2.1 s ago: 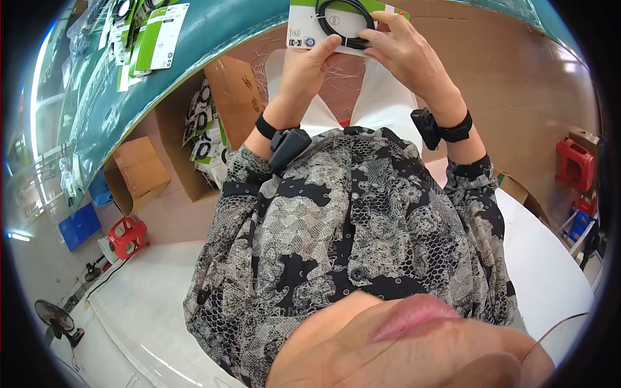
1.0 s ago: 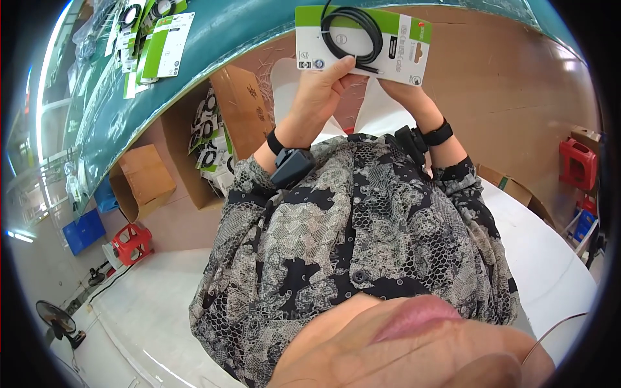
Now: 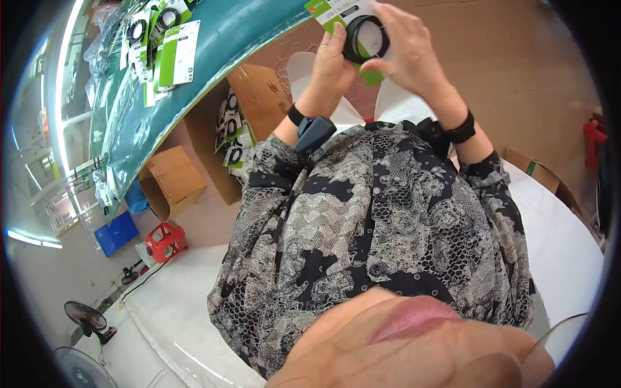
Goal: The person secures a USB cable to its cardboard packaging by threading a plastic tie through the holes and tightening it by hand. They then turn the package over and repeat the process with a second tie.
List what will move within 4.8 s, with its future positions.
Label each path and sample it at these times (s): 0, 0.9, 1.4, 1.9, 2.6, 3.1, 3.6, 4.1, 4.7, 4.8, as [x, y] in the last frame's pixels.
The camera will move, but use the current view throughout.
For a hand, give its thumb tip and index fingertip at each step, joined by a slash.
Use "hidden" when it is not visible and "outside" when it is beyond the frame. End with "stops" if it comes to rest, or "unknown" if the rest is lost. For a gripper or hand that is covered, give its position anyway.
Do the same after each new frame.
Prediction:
green and white cardboard packaging card: [357, 27] [369, 47] [364, 43] [366, 43] [365, 47] [377, 37] [381, 35] [381, 41] stops
coiled black USB cable: [367, 39] [374, 52] [371, 44] [370, 44] [375, 49] [382, 40] [392, 38] [396, 52] [386, 42] [388, 44]
left hand: [335, 23]/[349, 13] [345, 37]/[363, 27] [340, 43]/[361, 35] [329, 39]/[360, 31] [332, 39]/[355, 29] [344, 37]/[369, 31] [370, 51]/[385, 41] [378, 57]/[388, 47] [368, 50]/[375, 49] [369, 51]/[375, 50]
right hand: [370, 47]/[375, 2] [373, 54]/[362, 34] [382, 70]/[377, 59] [394, 74]/[388, 69] [408, 77]/[403, 74] [388, 79]/[383, 70] [399, 61]/[393, 47] [380, 66]/[378, 47] [390, 63]/[389, 53] [391, 64]/[392, 54]

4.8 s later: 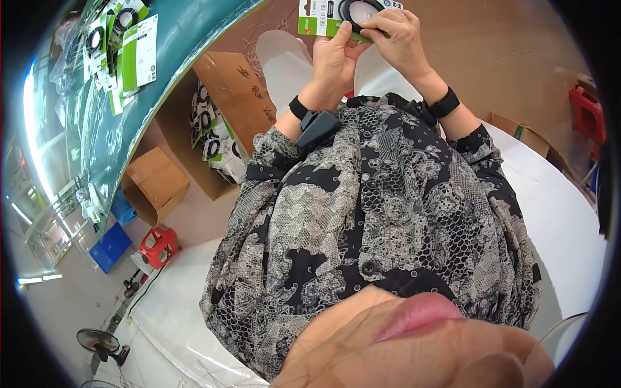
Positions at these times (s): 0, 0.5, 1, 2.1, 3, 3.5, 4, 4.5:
green and white cardboard packaging card: [351, 14] [346, 12] outside outside outside outside outside [377, 11]
coiled black USB cable: [363, 14] [358, 10] outside outside outside outside outside hidden
left hand: [343, 22]/[349, 21] [337, 24]/[339, 17] [296, 10]/outside outside outside outside outside [349, 11]/outside
right hand: [368, 34]/[368, 23] [365, 26]/[361, 16] outside outside outside outside outside [368, 20]/outside

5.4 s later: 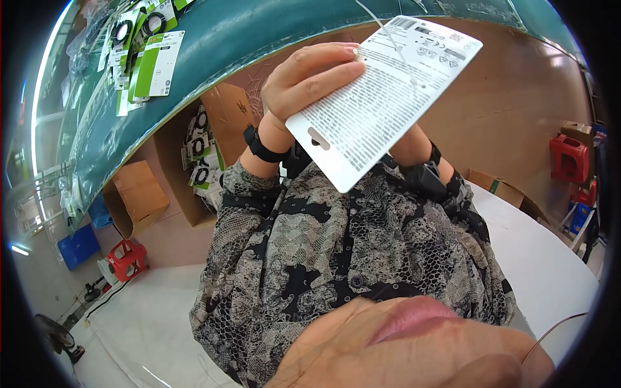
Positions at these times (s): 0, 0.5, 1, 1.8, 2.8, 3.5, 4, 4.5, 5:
green and white cardboard packaging card: [385, 99] [390, 109] [385, 105] [333, 32] [334, 38] [349, 42] [346, 44] [351, 58] [355, 64]
coiled black USB cable: hidden hidden hidden [352, 27] [359, 32] [360, 38] [357, 42] [360, 57] [370, 65]
white plastic zip tie: [398, 53] [413, 71] [409, 62] [378, 38] [354, 47] [354, 64] [357, 61] [360, 73] [370, 79]
left hand: [361, 96]/[363, 65] [364, 98]/[375, 75] [364, 99]/[372, 76] [327, 47]/[328, 36] [335, 59]/[329, 47] [333, 56]/[346, 49] [334, 59]/[344, 53] [362, 77]/[367, 69] [363, 78]/[362, 65]
right hand: [378, 105]/[368, 75] [361, 110]/[344, 100] [349, 126]/[336, 111] [379, 47]/[379, 37] [369, 57]/[366, 49] [369, 56]/[368, 55] [398, 66]/[400, 64] [374, 78]/[369, 70] [386, 87]/[381, 79]

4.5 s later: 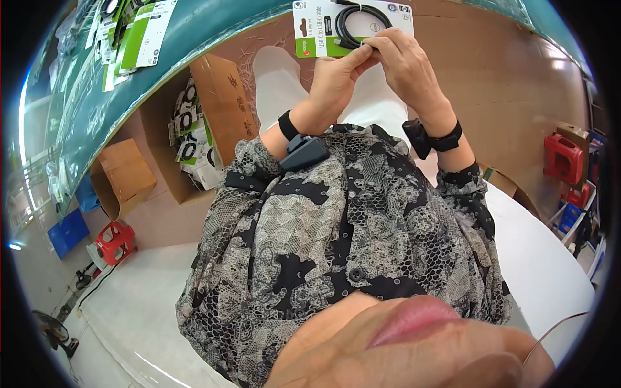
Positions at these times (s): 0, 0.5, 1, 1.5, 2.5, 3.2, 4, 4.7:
green and white cardboard packaging card: [353, 27] [357, 34] [377, 59] [358, 37] [355, 42] [344, 40] [346, 43] [351, 46]
coiled black USB cable: [363, 27] [372, 36] [388, 65] [358, 34] [365, 57] [359, 50] [351, 44] [360, 51]
white plastic zip tie: [362, 44] [372, 51] [369, 55] hidden hidden hidden [329, 48] hidden
left hand: [364, 48]/[369, 41] [365, 49]/[364, 36] [371, 64]/[371, 55] [333, 39]/[341, 33] [359, 52]/[352, 41] [357, 44]/[355, 32] [330, 45]/[335, 35] [335, 55]/[342, 42]
right hand: [377, 49]/[372, 40] [388, 59]/[384, 51] [379, 45]/[374, 42] [401, 37]/[404, 22] [358, 42]/[366, 30] [352, 31]/[354, 17] [372, 50]/[366, 31] [348, 71]/[357, 34]

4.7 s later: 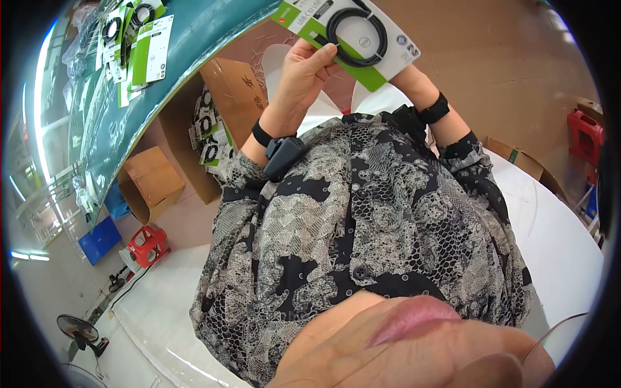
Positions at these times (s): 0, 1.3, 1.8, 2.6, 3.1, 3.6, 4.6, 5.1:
green and white cardboard packaging card: [347, 34] [332, 28] [351, 28] [346, 25] [350, 11] [320, 21] [322, 3] outside
coiled black USB cable: [356, 37] [348, 33] [367, 33] [355, 31] [360, 10] [334, 29] outside hidden
white plastic zip tie: hidden hidden hidden hidden hidden [314, 40] [354, 10] [344, 8]
white plastic zip tie: hidden hidden hidden hidden hidden outside [358, 22] [344, 11]
left hand: [331, 45]/[337, 31] [324, 40]/[326, 28] [282, 38]/[276, 26] [349, 25]/[344, 5] [330, 36]/[316, 19] [344, 45]/[339, 32] [302, 5]/[326, 8] [310, 12]/[321, 5]
right hand: [350, 59]/[352, 21] [367, 27]/[366, 5] [386, 30]/[381, 9] [368, 37]/[360, 13] [378, 15]/[382, 2] outside [381, 28]/[381, 22] [371, 14]/[369, 8]

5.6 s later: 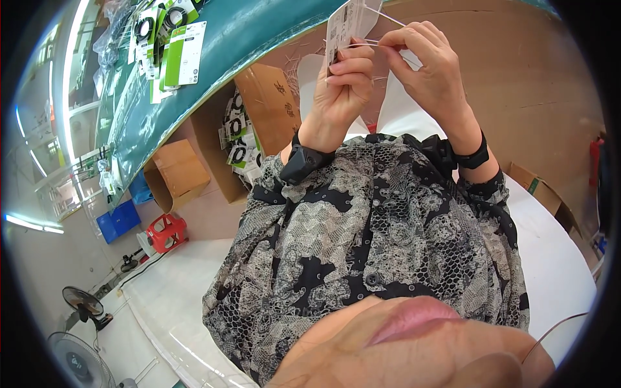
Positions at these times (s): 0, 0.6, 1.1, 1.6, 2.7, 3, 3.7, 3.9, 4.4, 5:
green and white cardboard packaging card: [345, 27] [346, 25] [365, 27] [344, 14] [401, 99] [395, 72] [345, 14] [335, 19] stops
coiled black USB cable: hidden hidden [361, 23] [360, 18] hidden hidden [362, 18] [347, 19] [345, 18] [355, 18]
white plastic zip tie: [367, 40] [367, 39] [342, 35] [338, 36] [337, 46] [327, 30] [339, 35] [323, 33] [320, 28] [332, 31]
white plastic zip tie: [365, 46] [365, 44] [380, 40] [387, 38] hidden hidden [373, 39] [369, 37] stops
left hand: [334, 41]/[349, 37] [335, 40]/[348, 38] [344, 32]/[369, 27] [355, 37]/[356, 26] [374, 75]/[364, 53] [374, 70]/[360, 48] [365, 40]/[346, 32] [349, 36]/[338, 24] [343, 31]/[334, 15] [358, 34]/[342, 21]
right hand: [390, 47]/[390, 43] [392, 48]/[391, 41] [404, 45]/[400, 35] [407, 58]/[392, 53] [415, 90]/[409, 63] [409, 67]/[412, 52] [386, 44]/[385, 41] [381, 43]/[382, 39] stops

